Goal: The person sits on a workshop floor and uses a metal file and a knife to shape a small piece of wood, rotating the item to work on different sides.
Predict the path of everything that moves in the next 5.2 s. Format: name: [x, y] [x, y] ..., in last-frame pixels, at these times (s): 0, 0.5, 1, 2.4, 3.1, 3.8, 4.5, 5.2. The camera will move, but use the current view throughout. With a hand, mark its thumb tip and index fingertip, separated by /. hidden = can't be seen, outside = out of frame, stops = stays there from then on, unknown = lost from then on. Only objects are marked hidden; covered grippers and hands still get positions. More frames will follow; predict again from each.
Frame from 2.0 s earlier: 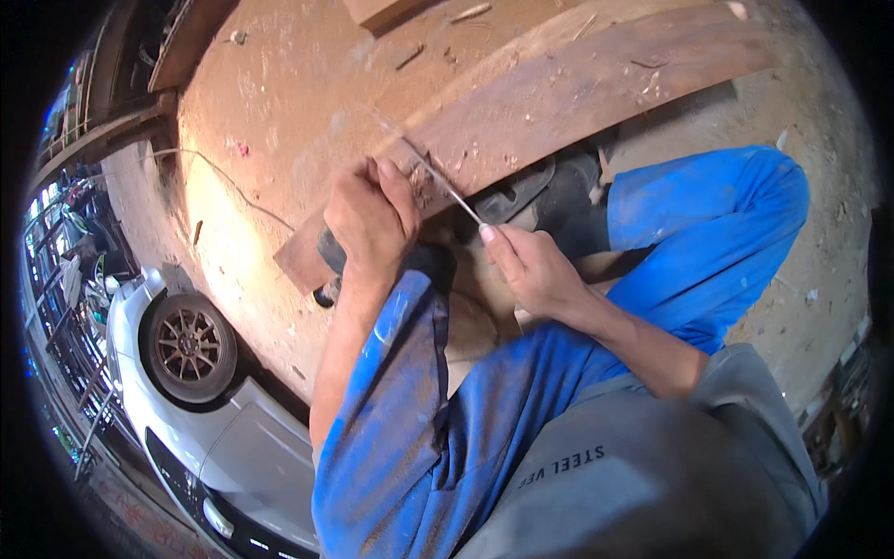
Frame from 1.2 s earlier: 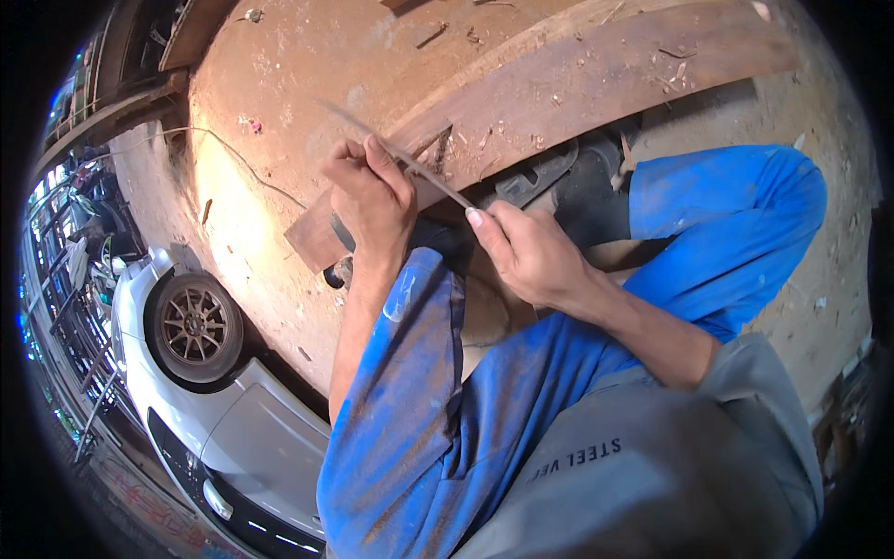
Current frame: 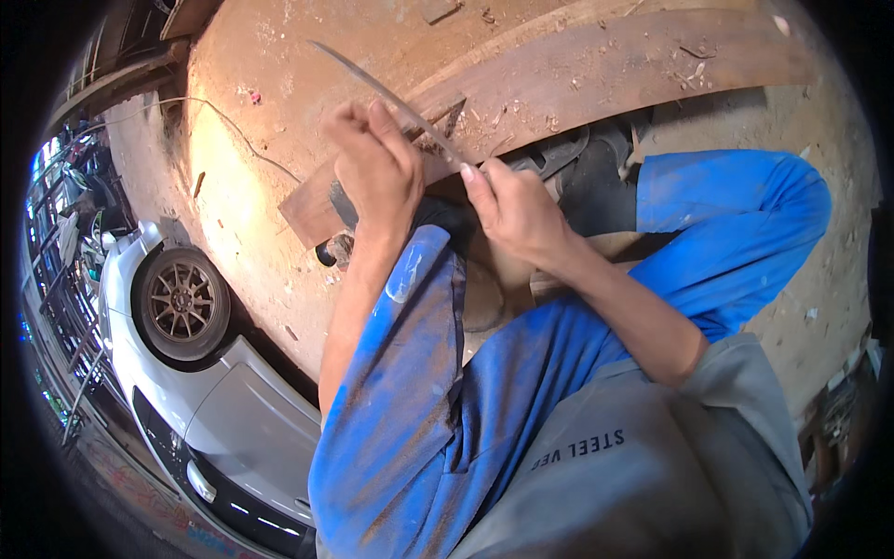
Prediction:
long metal knife: [408, 110] [404, 94] hidden [442, 107] [474, 117] [499, 112] [470, 96] [474, 73]
small tapered wooden peg: [425, 126] [428, 123] [432, 119] [433, 123] [436, 129] [445, 136] [481, 129] [478, 127]
left hand: [384, 102]/[360, 111] [388, 100]/[368, 106] [399, 92]/[379, 101] [395, 107]/[376, 98] [393, 107]/[376, 99] [431, 159]/[405, 139] [466, 158]/[454, 152] [467, 154]/[454, 157]
right hand: [461, 174]/[479, 186] [467, 176]/[488, 195] [498, 166]/[514, 190] [496, 163]/[510, 180] [498, 157]/[511, 179] [551, 188]/[563, 195] [544, 170]/[550, 201] [541, 169]/[549, 192]

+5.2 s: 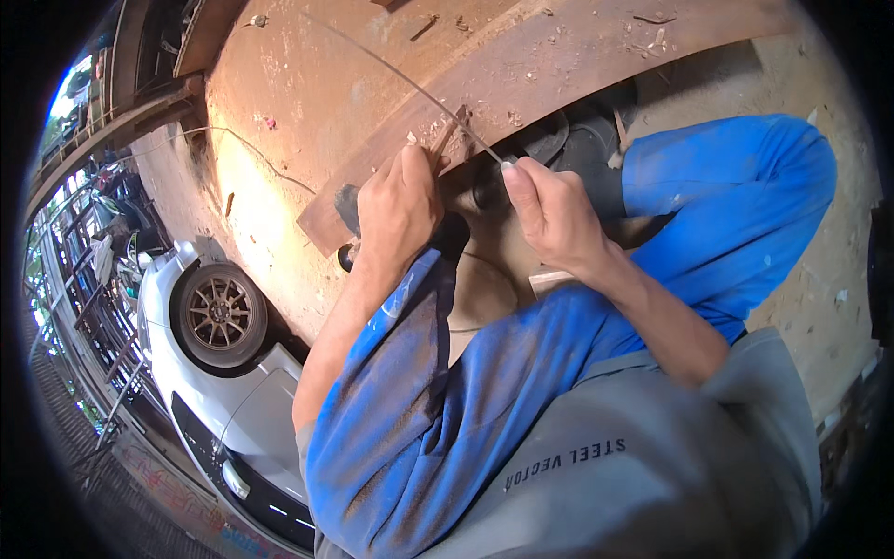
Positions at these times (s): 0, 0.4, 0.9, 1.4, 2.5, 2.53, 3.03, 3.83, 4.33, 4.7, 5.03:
long metal knife: [427, 95] [446, 128] [435, 132] [485, 138] [412, 123] [422, 131] [427, 118] [463, 118] [440, 129] [428, 139] [425, 127]
left hand: [435, 168]/[422, 173] [436, 172]/[422, 177] [432, 177]/[423, 181] [436, 175]/[427, 179] [439, 192]/[436, 185] [439, 195]/[436, 188] [437, 180]/[427, 183] [431, 180]/[419, 181] [430, 160]/[402, 181] [418, 153]/[404, 180] [410, 146]/[404, 173]
right hand: [498, 174]/[517, 193] [494, 178]/[515, 197] [492, 184]/[517, 206] [507, 175]/[523, 192] [488, 191]/[511, 206] [494, 193]/[517, 206] [495, 182]/[519, 196] [507, 177]/[526, 196] [497, 184]/[517, 201] [487, 196]/[512, 212] [488, 192]/[513, 201]

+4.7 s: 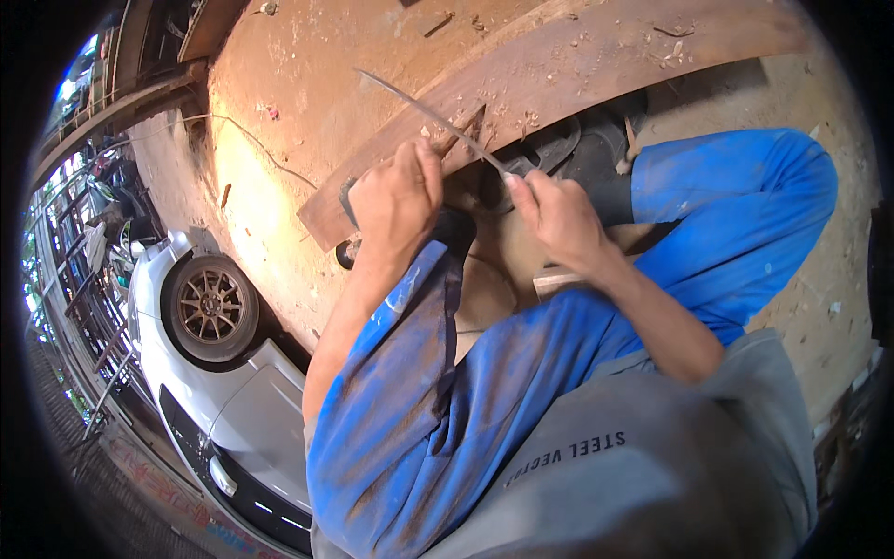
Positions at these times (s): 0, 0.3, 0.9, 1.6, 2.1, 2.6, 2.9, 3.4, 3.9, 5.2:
long metal knife: [444, 124] [441, 113] [425, 125] [442, 121] [444, 120] [467, 108] [466, 108] [476, 110] [554, 100] [502, 99]
small tapered wooden peg: [450, 141] [447, 134] [440, 131] [438, 135] [440, 135] [437, 133] [434, 137] [432, 139] [447, 140] [475, 135]
left hand: [434, 138]/[417, 165] [426, 130]/[416, 158] [420, 129]/[410, 160] [423, 137]/[411, 162] [431, 138]/[418, 166] [421, 140]/[409, 167] [422, 147]/[411, 172] [409, 145]/[403, 173] [427, 159]/[431, 159] [493, 140]/[449, 156]
right hand: [504, 186]/[526, 203] [503, 182]/[527, 193] [499, 175]/[522, 190] [499, 175]/[525, 192] [496, 183]/[526, 199] [504, 165]/[530, 184] [507, 163]/[531, 183] [530, 167]/[551, 198] [594, 167]/[601, 200] [564, 170]/[578, 218]

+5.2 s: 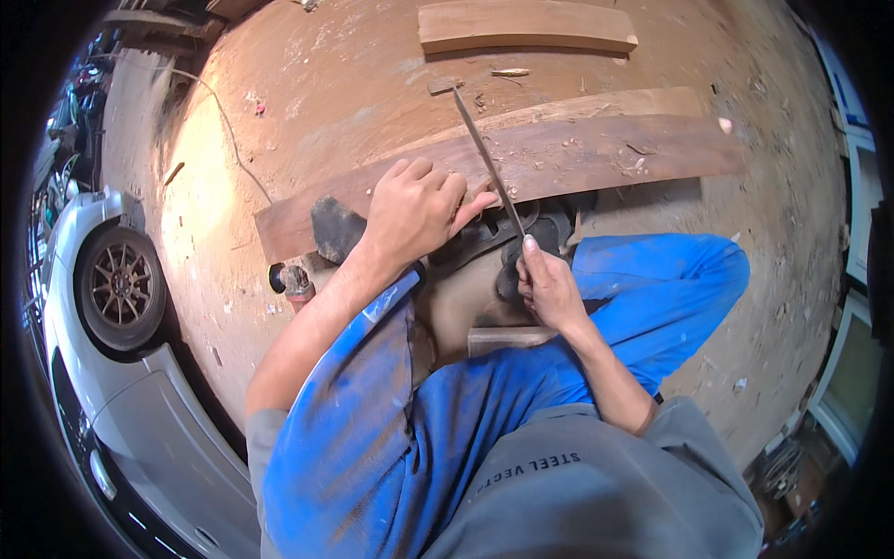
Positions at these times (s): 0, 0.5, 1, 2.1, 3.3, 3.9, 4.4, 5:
long metal knife: [493, 172] [486, 170] [511, 130] [476, 158] [475, 166] [478, 156] [480, 151] [475, 169]
small tapered wooden peg: [475, 193] [480, 171] [470, 173] [455, 168] stops
left hand: [488, 201]/[448, 203] [488, 180]/[448, 176] [465, 182]/[437, 182] [460, 178]/[433, 181] [457, 175]/[432, 180] [449, 187]/[424, 190] [447, 175]/[425, 182] [450, 176]/[426, 184]
right hand: [528, 241]/[527, 284] [527, 233]/[514, 268] [546, 203]/[525, 243] [513, 234]/[512, 258] [515, 227]/[507, 259] [507, 245]/[512, 263] [509, 232]/[504, 261] [500, 242]/[491, 272]

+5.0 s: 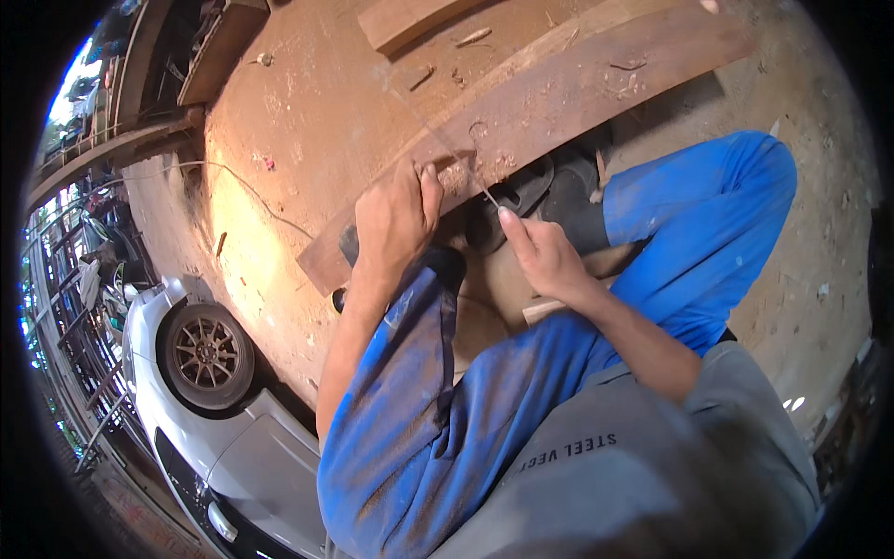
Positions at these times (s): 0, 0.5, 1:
long metal knife: [455, 154] [436, 144] [441, 139]

